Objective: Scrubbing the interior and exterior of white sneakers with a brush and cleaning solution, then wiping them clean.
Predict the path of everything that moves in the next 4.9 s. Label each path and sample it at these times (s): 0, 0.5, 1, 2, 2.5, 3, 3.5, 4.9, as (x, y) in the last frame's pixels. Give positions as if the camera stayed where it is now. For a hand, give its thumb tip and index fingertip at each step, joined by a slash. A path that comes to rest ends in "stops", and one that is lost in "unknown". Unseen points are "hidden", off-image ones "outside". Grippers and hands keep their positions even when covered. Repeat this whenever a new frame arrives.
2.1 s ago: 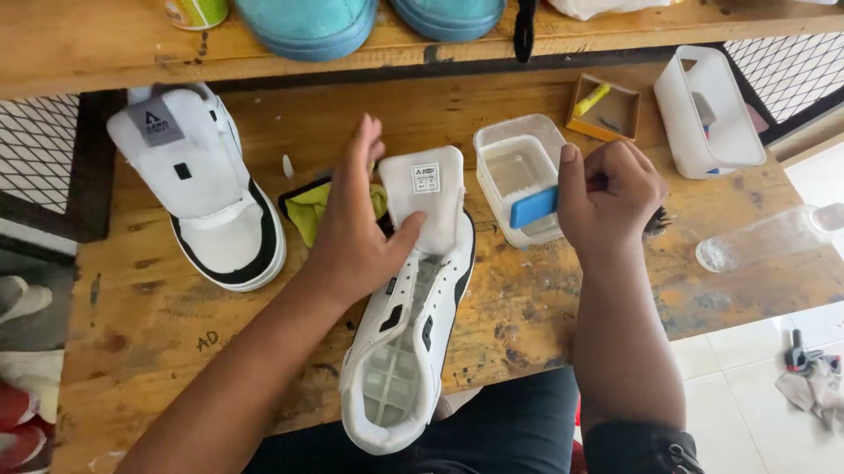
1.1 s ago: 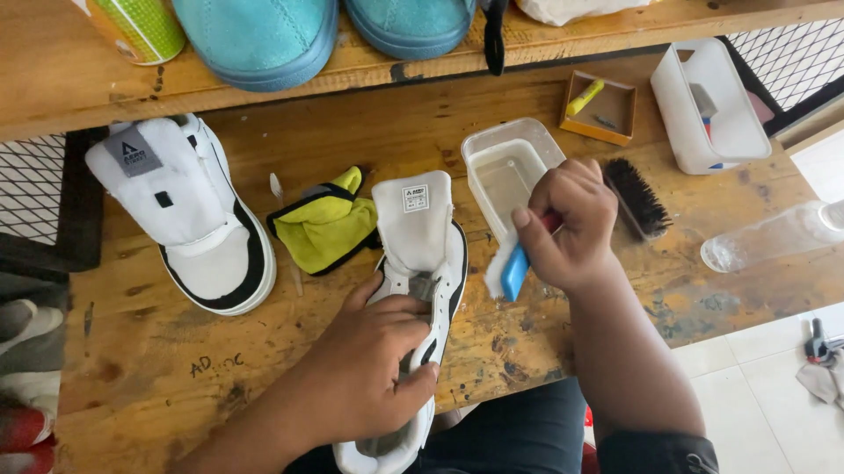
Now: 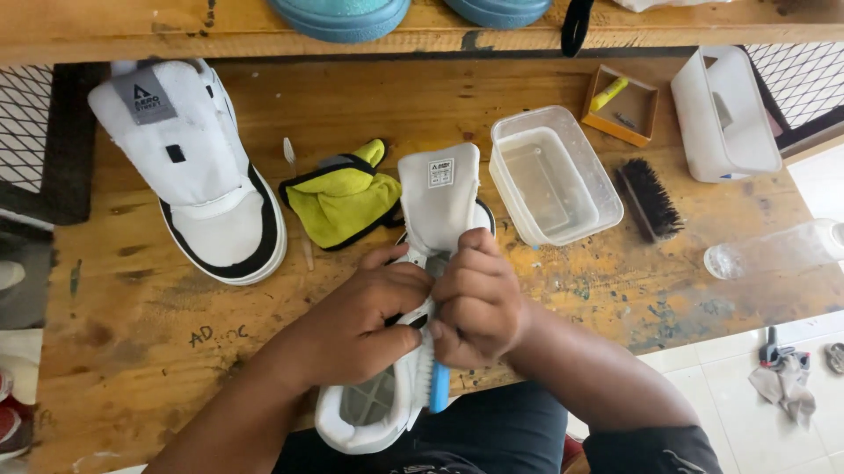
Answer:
white sneaker with black trim: (409, 309) (407, 309) (404, 306) (399, 306) (396, 302) (394, 302) (396, 306) (392, 300)
blue and red scrub brush: (442, 355) (469, 295) (460, 311) (451, 322) (461, 289) (433, 349) (436, 349) (426, 348)
left hand: (415, 335)/(414, 337) (413, 333)/(389, 333) (408, 328)/(391, 331) (408, 320)/(399, 334) (404, 319)/(384, 326) (408, 321)/(386, 328) (413, 325)/(395, 338) (410, 314)/(390, 326)
right hand: (432, 323)/(448, 319) (468, 261)/(481, 269) (462, 271)/(479, 280) (450, 297)/(470, 292) (461, 261)/(479, 264) (424, 319)/(439, 309) (427, 323)/(447, 316) (417, 322)/(437, 312)

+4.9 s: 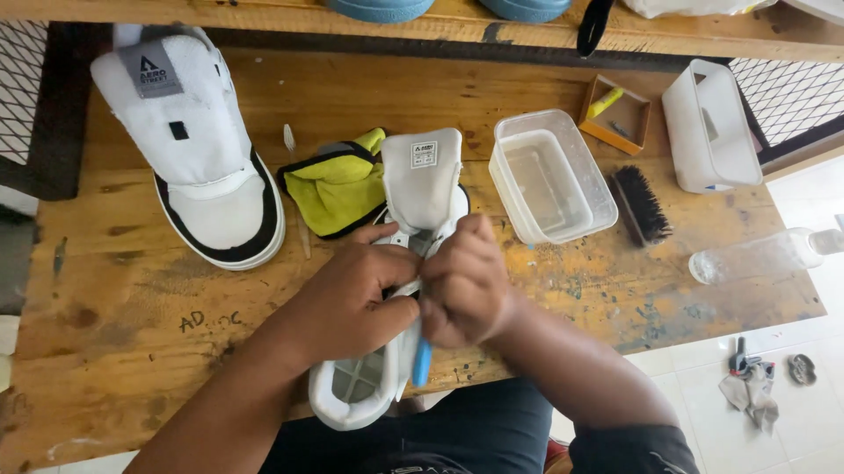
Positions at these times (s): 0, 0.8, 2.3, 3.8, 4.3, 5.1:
blue and red scrub brush: (427, 334) (416, 359) (416, 362) (416, 347) (442, 283) (450, 268)
left hand: (412, 301)/(391, 313) (405, 289)/(378, 303) stops
right hand: (421, 308)/(438, 300) (405, 331)/(427, 326) (405, 338)/(426, 328) (403, 328)/(421, 316) (441, 262)/(452, 255) (454, 239)/(461, 242)

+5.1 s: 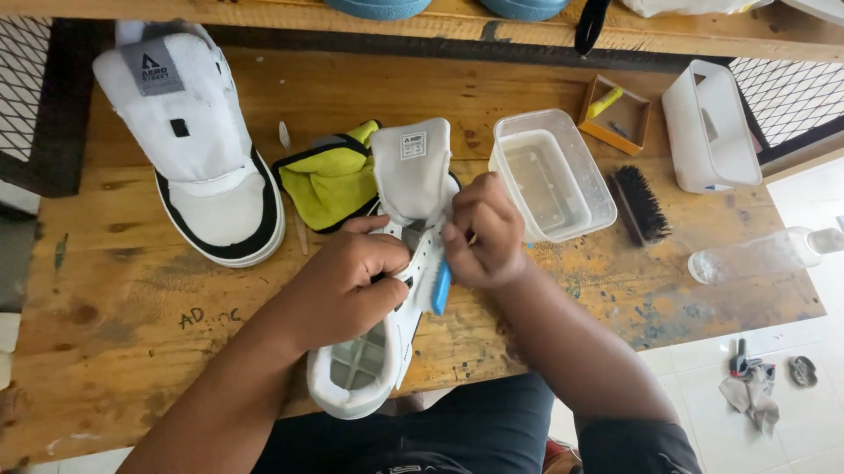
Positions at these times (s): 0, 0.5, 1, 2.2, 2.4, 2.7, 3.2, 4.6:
blue and red scrub brush: (447, 263) (431, 288) (414, 336) (426, 290) (427, 287) (443, 256) (421, 314) (446, 245)
left hand: (398, 284)/(372, 297) (400, 279)/(368, 294) (396, 281)/(371, 295) (396, 275)/(367, 296) (393, 269)/(365, 292) stops
right hand: (451, 234)/(458, 237) (429, 261)/(441, 260) (403, 308)/(417, 305) (425, 267)/(435, 261) (427, 262)/(442, 257) (453, 225)/(464, 234) (414, 288)/(429, 283) (457, 211)/(468, 227)

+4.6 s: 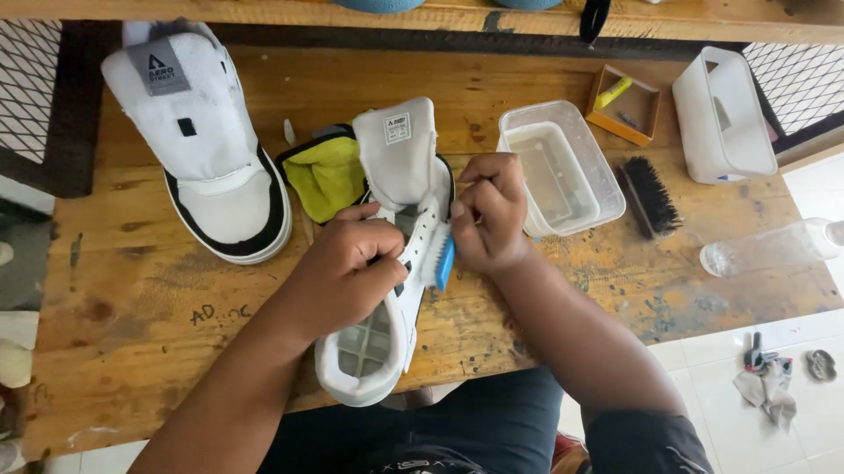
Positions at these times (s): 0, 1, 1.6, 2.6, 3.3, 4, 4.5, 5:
blue and red scrub brush: (451, 240) (426, 295) (441, 262) (452, 232) (447, 240) (447, 247) (437, 269) (473, 253)
right hand: (462, 205)/(474, 221) (423, 269)/(431, 264) (444, 234)/(452, 233) (460, 199)/(468, 209) (452, 207)/(462, 214) (452, 218)/(462, 220) (439, 244)/(449, 239) (487, 212)/(480, 230)

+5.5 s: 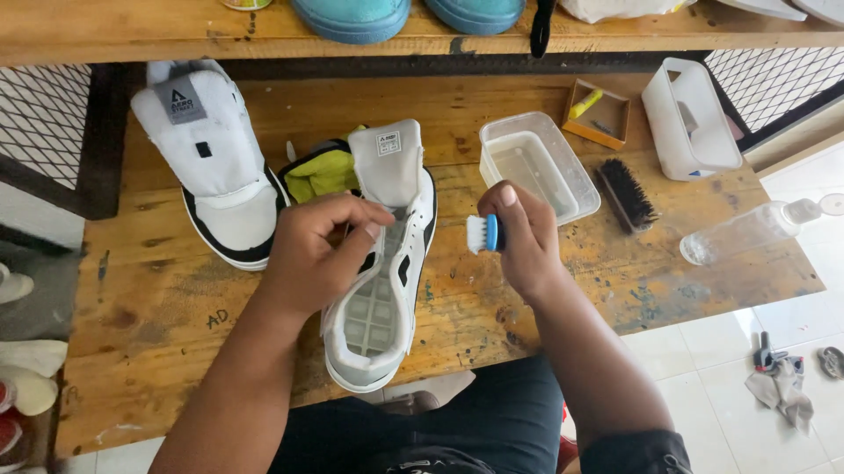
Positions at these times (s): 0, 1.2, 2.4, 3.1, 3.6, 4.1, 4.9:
blue and red scrub brush: (498, 234) (517, 245) (511, 252) (509, 249) (510, 249) (511, 249) (495, 264)
yellow-green cloth with dark backing: (320, 172) (324, 152) (448, 271) (440, 281) (450, 285) (450, 290) (357, 168)
left hand: (375, 222)/(374, 244) (329, 168)/(311, 138) (378, 289)/(449, 260) (422, 273)/(421, 286) (429, 279)/(430, 286) (434, 276)/(430, 281) (357, 174)/(318, 148)
right hand: (505, 189)/(481, 225) (512, 246)/(519, 233) (502, 253)/(505, 244) (504, 247)/(503, 237) (503, 249)/(501, 239) (505, 248)/(501, 239) (505, 249)/(489, 233)

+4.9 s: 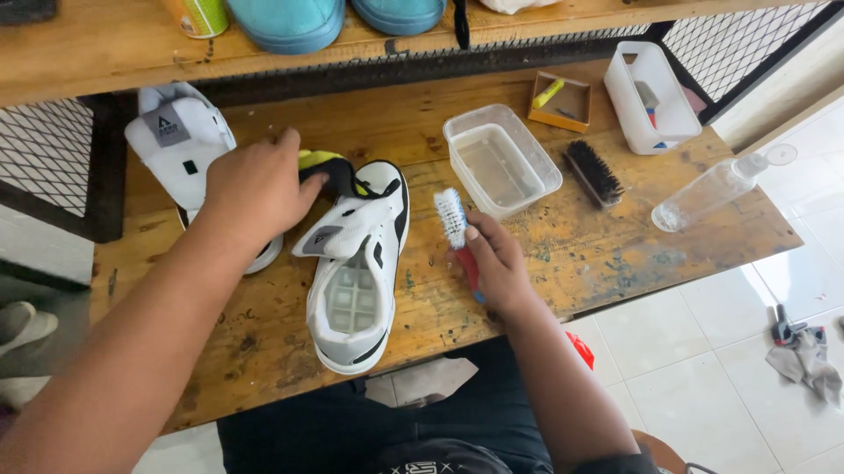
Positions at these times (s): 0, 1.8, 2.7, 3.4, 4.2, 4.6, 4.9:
blue and red scrub brush: (463, 248) (478, 272) stops
yellow-green cloth with dark backing: (324, 171) (297, 195) stops
clear plastic flip-top bottle: (707, 192) (704, 188) (545, 217) (516, 217) stops
left hand: (324, 176)/(287, 157) (270, 343)/(264, 337) (271, 345)/(267, 336) (271, 348)/(267, 339) stops
right hand: (468, 232)/(455, 220) (668, 199)/(732, 188) (546, 224)/(546, 198) (525, 216)/(515, 202) (531, 211)/(513, 203) (538, 211)/(516, 206) (541, 213)/(515, 208)

